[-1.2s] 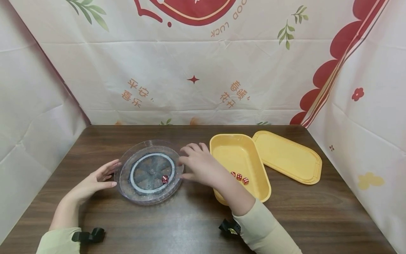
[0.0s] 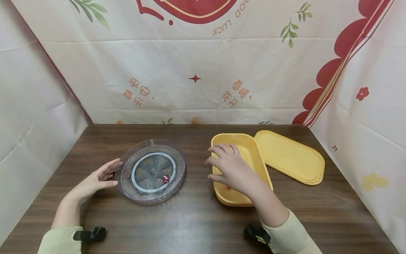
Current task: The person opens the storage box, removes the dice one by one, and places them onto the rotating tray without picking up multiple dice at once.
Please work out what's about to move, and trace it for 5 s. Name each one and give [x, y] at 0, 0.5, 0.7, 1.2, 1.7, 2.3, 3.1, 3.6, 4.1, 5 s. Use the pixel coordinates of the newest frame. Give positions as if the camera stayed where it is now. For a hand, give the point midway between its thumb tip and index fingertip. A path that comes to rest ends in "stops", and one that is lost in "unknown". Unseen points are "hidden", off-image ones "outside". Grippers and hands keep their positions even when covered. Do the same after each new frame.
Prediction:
red die with white pips: [225, 178] [225, 178] [225, 178] [225, 178] [225, 178] [225, 177] [225, 176] [224, 173] [220, 170] [201, 168]
right hand: [214, 172] [224, 172] [226, 173] [230, 175] [231, 177] [231, 179] [231, 178] [230, 174] [226, 172] [208, 168]

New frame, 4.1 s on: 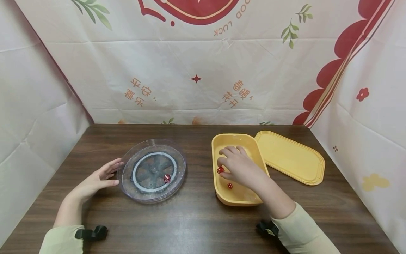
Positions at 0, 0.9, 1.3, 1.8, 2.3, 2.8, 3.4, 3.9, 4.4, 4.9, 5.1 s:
red die with white pips: [221, 170] [202, 167] [195, 168] [185, 169] [178, 172] [175, 175] [174, 176] [174, 178] stops
right hand: [227, 172] [208, 168] [202, 169] [192, 170] [185, 174] [181, 176] [181, 179] [180, 178] [182, 176] [186, 173] [188, 172]

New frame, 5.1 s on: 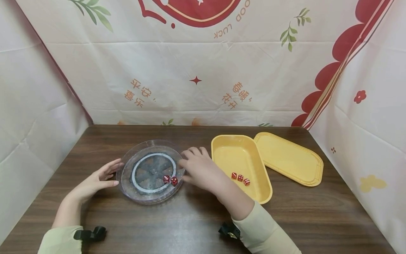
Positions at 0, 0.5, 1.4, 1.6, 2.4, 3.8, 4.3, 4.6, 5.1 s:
right hand: [188, 173] [196, 174] [211, 175] [214, 175] [227, 176] [234, 185] [235, 187] [235, 187] [235, 184]

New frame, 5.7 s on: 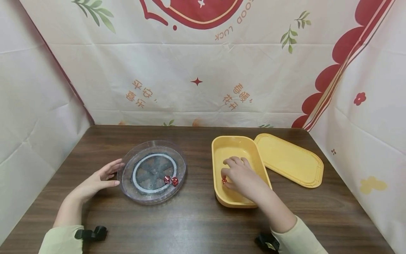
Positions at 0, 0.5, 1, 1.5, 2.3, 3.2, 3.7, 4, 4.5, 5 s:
small red die with white pips: [225, 181] [218, 176] [207, 176] [198, 177] [186, 176] [180, 172] stops
right hand: [231, 182] [225, 178] [214, 176] [205, 176] [193, 175] [186, 173] [186, 174] [186, 173] [186, 173] [191, 173]

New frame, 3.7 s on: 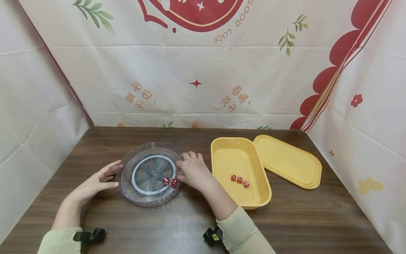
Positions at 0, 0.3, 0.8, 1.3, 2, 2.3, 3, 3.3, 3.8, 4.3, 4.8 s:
right hand: [185, 175] [185, 174] [185, 175] [190, 174] [200, 173] [208, 172] [224, 171] [230, 171] [235, 173] [239, 176] [239, 178]

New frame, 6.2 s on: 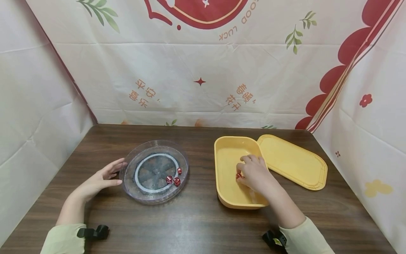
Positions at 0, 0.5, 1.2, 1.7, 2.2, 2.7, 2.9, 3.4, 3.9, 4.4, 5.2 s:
red die with white pips: [239, 176] [237, 173] [228, 170] [219, 169] [208, 170] [196, 171] [192, 171] [182, 171] [176, 172] [176, 171] [171, 168]
right hand: [244, 179] [243, 177] [235, 172] [226, 172] [216, 171] [203, 172] [199, 173] [189, 174] [183, 173] stops

